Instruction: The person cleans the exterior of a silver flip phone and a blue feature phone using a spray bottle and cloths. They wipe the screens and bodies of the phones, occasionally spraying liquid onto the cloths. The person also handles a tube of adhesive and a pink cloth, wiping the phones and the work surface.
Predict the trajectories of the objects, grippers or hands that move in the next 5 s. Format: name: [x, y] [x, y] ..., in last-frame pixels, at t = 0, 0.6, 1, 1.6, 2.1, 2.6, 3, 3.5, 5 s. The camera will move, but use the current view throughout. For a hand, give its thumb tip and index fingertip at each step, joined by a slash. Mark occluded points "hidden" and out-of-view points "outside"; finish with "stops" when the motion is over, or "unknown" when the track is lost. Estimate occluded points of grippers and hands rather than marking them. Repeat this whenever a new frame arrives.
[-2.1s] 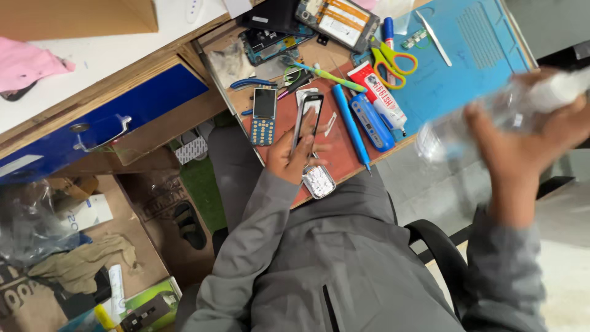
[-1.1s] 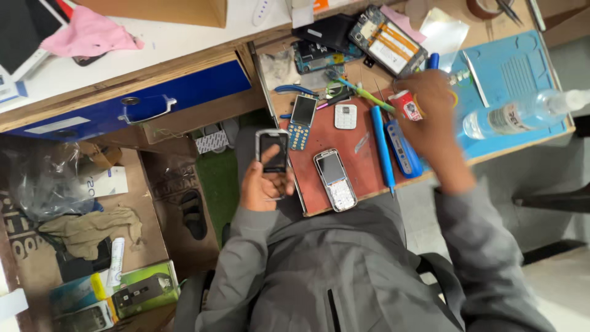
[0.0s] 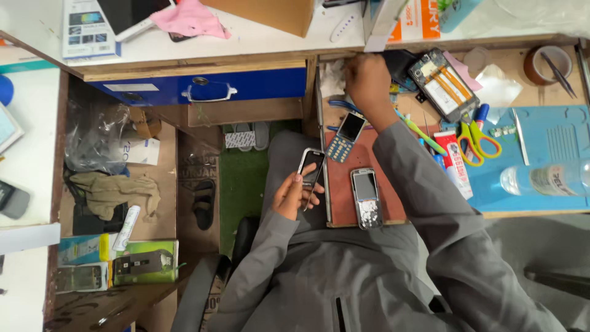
phone front cover frame: [310, 175] [330, 169] [339, 177] [361, 174] [369, 174] [366, 163] [365, 163] [371, 178] [372, 191]
stained white wiping cloth: [333, 77] [376, 93] [353, 160] [369, 173] [374, 166] [369, 158] [373, 149] [371, 146] [376, 161]
left hand: [297, 176]/[312, 168] [320, 168]/[334, 164] [338, 165]/[347, 175] [354, 178]/[351, 184] [356, 179]/[371, 164] [353, 176]/[360, 152] [357, 183]/[363, 159] [351, 182]/[370, 169] [355, 182]/[378, 183]
right hand: [349, 70]/[351, 68] [383, 98]/[385, 106] [374, 176]/[356, 157] [379, 168]/[374, 161] [392, 166]/[387, 152] [378, 169]/[379, 155] [384, 162]/[391, 137] [385, 154]/[381, 150] [390, 168]/[389, 172]

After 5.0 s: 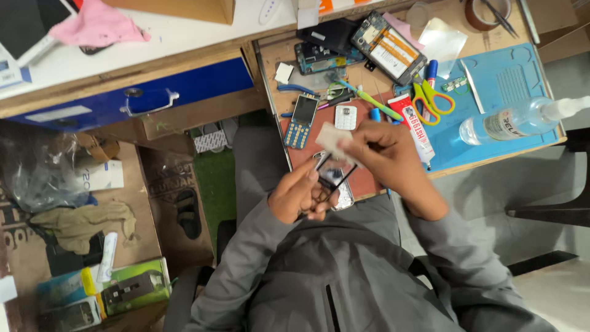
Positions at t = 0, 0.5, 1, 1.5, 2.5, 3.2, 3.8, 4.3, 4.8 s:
phone front cover frame: [333, 173] [322, 135] [325, 135] [329, 139] [330, 145] [330, 142] [323, 148] [330, 143] [340, 151]
stained white wiping cloth: [333, 141] [312, 138] [329, 118] [356, 127] [319, 122] [323, 137] [327, 118] [359, 130] [375, 121]
left hand: [313, 169]/[339, 163] [297, 158]/[318, 150] [321, 162]/[312, 127] [334, 164]/[304, 118] [327, 163]/[309, 135] [331, 169]/[310, 136] [334, 153]/[311, 132] [336, 165]/[311, 132] [342, 175]/[321, 137]
right hand: [346, 146]/[346, 150] [324, 167]/[323, 138] [337, 148]/[323, 128] [359, 124]/[346, 129] [325, 166]/[324, 129] [329, 158]/[328, 130] [330, 147]/[341, 105] [363, 135]/[368, 131] [385, 113]/[374, 120]

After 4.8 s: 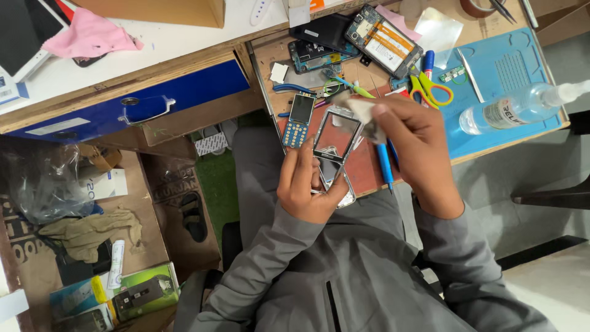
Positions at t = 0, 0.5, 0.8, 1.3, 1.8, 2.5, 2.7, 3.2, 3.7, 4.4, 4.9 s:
phone front cover frame: [334, 149] [330, 150] [330, 150] [331, 148] [324, 152] [324, 148] [326, 145] [327, 137] [304, 146] [299, 131] [302, 124]
stained white wiping cloth: [367, 118] [351, 121] [347, 128] [350, 128] [344, 134] [350, 118] [375, 119] [333, 152] [320, 160] [310, 134] [310, 123]
left hand: [337, 174]/[313, 136] [328, 180]/[308, 139] [326, 182]/[315, 150] [323, 177]/[313, 137] [316, 177]/[306, 137] [313, 176]/[304, 136] [317, 177]/[302, 136] [342, 177]/[305, 129] [268, 114]/[306, 101] [261, 121]/[313, 115] [293, 121]/[302, 106]
right hand: [377, 109]/[366, 117] [355, 125]/[354, 123] [367, 126]/[353, 114] [353, 127]/[352, 122] [347, 130]/[354, 129] [363, 112]/[364, 120] [392, 105]/[377, 106] [343, 149]/[336, 143] [325, 163]/[328, 172] [307, 176]/[299, 149] [315, 162]/[313, 137]

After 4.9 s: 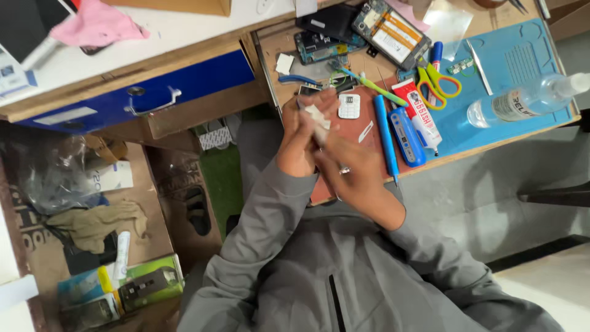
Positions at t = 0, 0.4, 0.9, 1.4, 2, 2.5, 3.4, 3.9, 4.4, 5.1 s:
clear spray bottle: [522, 103] [522, 103] [522, 103] [522, 103] [522, 103] [522, 103] [522, 103] [522, 103] [546, 113] [399, 213]
phone front cover frame: [309, 120] [326, 142] hidden hidden [313, 132] [313, 124] [307, 136] [354, 100] [355, 104] [355, 104]
stained white wiping cloth: [317, 120] [332, 147] [305, 139] [314, 133] [324, 176] [376, 141] stops
silver phone body: [343, 171] [343, 171] [343, 171] [343, 171] [343, 171] [343, 171] [343, 171] [343, 171] [343, 171] [338, 151]
left hand: [301, 117]/[310, 102] [297, 102]/[336, 104] [286, 114]/[331, 92] [290, 114]/[335, 82] [268, 104]/[310, 88] [285, 104]/[301, 93] [292, 117]/[298, 110] [338, 97]/[331, 85] [309, 146]/[302, 132] [340, 197]/[317, 142]
right hand: [322, 158]/[320, 133] [354, 132]/[343, 125] [311, 161]/[319, 107] [308, 133]/[327, 87] [336, 172]/[328, 160] [380, 134]/[372, 133] [346, 161]/[343, 139] [524, 110]/outside [544, 104]/outside [393, 213]/[416, 140]

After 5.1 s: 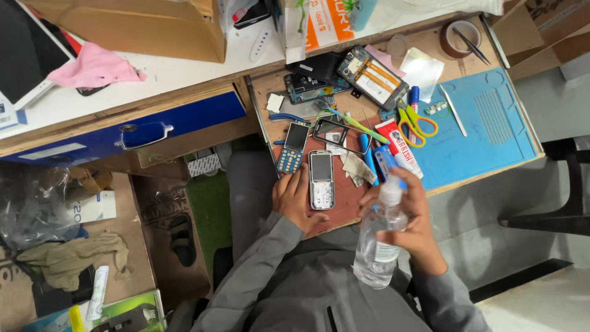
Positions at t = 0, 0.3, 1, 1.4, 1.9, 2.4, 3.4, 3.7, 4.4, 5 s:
clear spray bottle: [381, 235] [369, 226] [377, 236] [416, 203] [490, 127] [479, 130] stops
stained white wiping cloth: [356, 168] [356, 168] [356, 168] [356, 168] [356, 168] [356, 168] [308, 164] [306, 164] [308, 173] [305, 185]
silver phone body: [321, 180] [320, 179] [321, 176] [321, 175] [321, 176] [322, 176] [319, 171] [320, 167] [318, 172] [313, 175]
left hand: [326, 219]/[302, 167] [329, 209]/[306, 168] [334, 207]/[307, 168] [336, 204]/[310, 167] [338, 204]/[319, 169] [330, 201]/[310, 170] [323, 207]/[310, 179] [323, 205]/[309, 180] [321, 208]/[312, 190] [320, 215]/[314, 205]
right hand: [375, 235]/[393, 166] [351, 218]/[368, 170] [357, 228]/[370, 188] [413, 193]/[455, 178] [478, 120]/[548, 106] [477, 128]/[531, 117] [315, 190]/[313, 165] [313, 188]/[310, 163] [321, 198]/[315, 174] [319, 210]/[310, 186]

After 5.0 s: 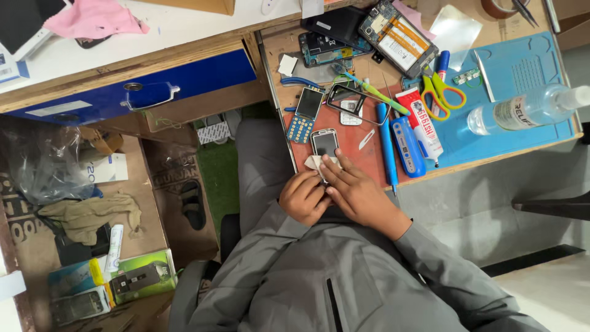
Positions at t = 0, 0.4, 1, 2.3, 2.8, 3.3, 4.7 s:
stained white wiping cloth: [317, 163] [321, 158] hidden hidden hidden hidden [356, 150]
silver phone body: [326, 153] [330, 151] [345, 152] [363, 174] [364, 173] [365, 172] [352, 161]
left hand: [331, 196]/[324, 185] [326, 190]/[325, 181] [296, 165]/[301, 160] [343, 161]/[346, 154] [340, 155]/[340, 150] [339, 150]/[338, 145] [326, 156]/[343, 155]
right hand: [330, 190]/[322, 165] [329, 186]/[325, 162] [349, 175]/[356, 149] [381, 183]/[363, 171] [384, 180]/[366, 173] [386, 178]/[364, 168] [360, 182]/[358, 159]

